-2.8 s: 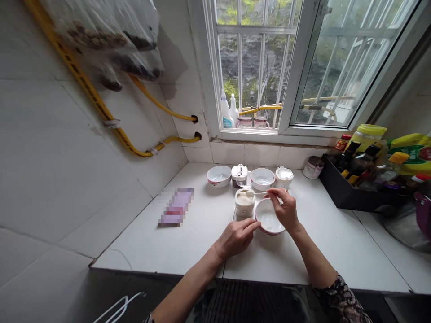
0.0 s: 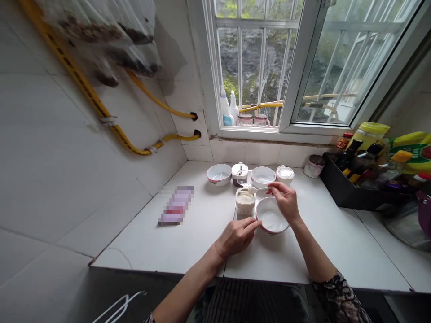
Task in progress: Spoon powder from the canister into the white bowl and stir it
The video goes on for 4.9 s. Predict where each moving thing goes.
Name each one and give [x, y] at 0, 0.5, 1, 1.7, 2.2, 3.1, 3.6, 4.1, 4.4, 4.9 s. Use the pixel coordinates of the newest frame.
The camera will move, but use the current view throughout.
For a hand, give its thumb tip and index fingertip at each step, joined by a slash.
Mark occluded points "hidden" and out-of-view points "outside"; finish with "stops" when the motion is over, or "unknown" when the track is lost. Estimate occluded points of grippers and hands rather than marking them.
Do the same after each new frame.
small white plastic spoon: [260, 188] [260, 191] [275, 207] [271, 212] [271, 210] [256, 193] [271, 192] [268, 213] stops
right hand: [271, 187]/[267, 186] [271, 189]/[268, 188] [284, 200]/[280, 201] [281, 203]/[277, 205] [280, 202]/[276, 204] [265, 193]/[261, 195] [284, 188]/[281, 188] [278, 204]/[273, 206] [280, 201]/[276, 203] [280, 201]/[275, 203]

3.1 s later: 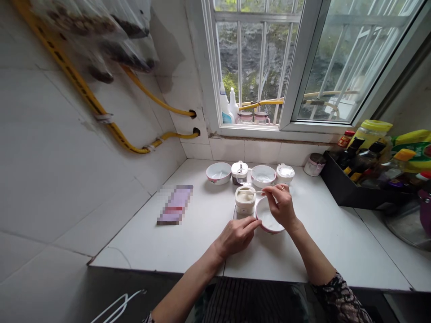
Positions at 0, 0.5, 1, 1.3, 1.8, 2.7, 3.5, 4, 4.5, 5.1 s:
small white plastic spoon: [257, 192] [272, 191] [268, 212] [270, 209] [270, 209] [257, 190] [275, 211] [271, 209] [270, 210] [263, 186]
right hand: [265, 192]/[261, 194] [285, 187]/[282, 187] [278, 203]/[273, 205] [280, 200]/[276, 202] [280, 200]/[276, 202] [269, 189]/[265, 189] [281, 204]/[278, 209] [280, 201]/[275, 203] [280, 200]/[276, 201] [276, 184]/[273, 184]

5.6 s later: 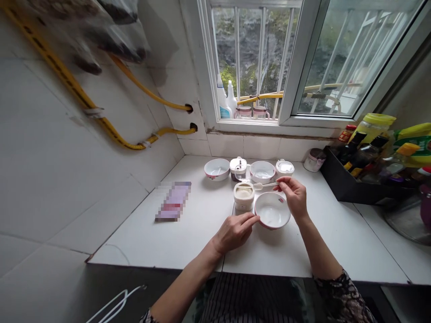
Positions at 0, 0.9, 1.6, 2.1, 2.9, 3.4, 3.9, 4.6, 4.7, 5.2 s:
small white plastic spoon: [266, 185] [273, 204] [262, 184] [264, 186] [268, 205] [270, 210] [275, 203] stops
right hand: [280, 182]/[277, 183] [283, 196]/[279, 197] [274, 181]/[272, 182] [278, 183]/[275, 183] [280, 201]/[272, 205] [281, 203]/[274, 208] [285, 195]/[281, 198] [286, 197]/[281, 200] stops

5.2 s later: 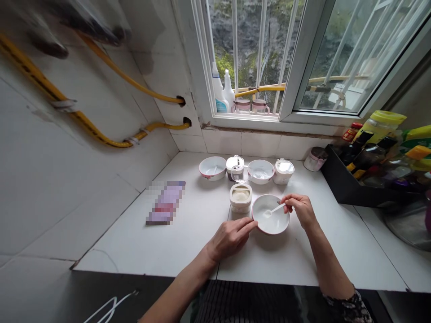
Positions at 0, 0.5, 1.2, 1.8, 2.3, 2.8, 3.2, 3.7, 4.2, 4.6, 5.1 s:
small white plastic spoon: [275, 209] [273, 206] [255, 189] [273, 209] [267, 211] [270, 201] [253, 191] [269, 198] [267, 213] [268, 214] [272, 209]
right hand: [286, 202]/[281, 205] [286, 199]/[281, 200] [268, 190]/[263, 189] [283, 200]/[276, 205] [276, 203]/[272, 206] [281, 194]/[278, 195] [265, 190]/[258, 190] [281, 189]/[276, 192] [278, 202]/[271, 208] [277, 205]/[269, 211] [283, 200]/[277, 203]

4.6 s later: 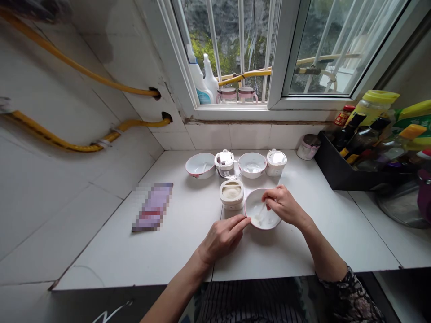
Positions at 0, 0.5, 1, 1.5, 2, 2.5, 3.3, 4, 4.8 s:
small white plastic spoon: [262, 209] [265, 203] [266, 203] [254, 182] [247, 181] [266, 194] [259, 208] [264, 204] [264, 205]
right hand: [270, 198]/[263, 205] [276, 193]/[271, 197] [275, 192]/[271, 195] [268, 176]/[264, 177] [260, 178]/[257, 177] [274, 184]/[271, 187] [268, 199]/[262, 206] [276, 193]/[272, 195] [270, 198]/[265, 201]

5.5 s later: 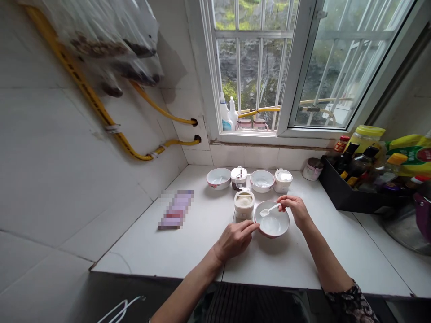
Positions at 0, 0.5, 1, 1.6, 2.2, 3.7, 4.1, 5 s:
small white plastic spoon: [271, 209] [251, 198] [272, 200] [279, 213] [272, 220] [270, 217] [269, 216] [252, 193]
right hand: [281, 201]/[278, 203] [262, 197]/[256, 199] [280, 193]/[276, 196] [285, 204]/[280, 210] [281, 208]/[275, 214] [279, 208]/[272, 211] [276, 207]/[273, 210] [263, 194]/[256, 196]

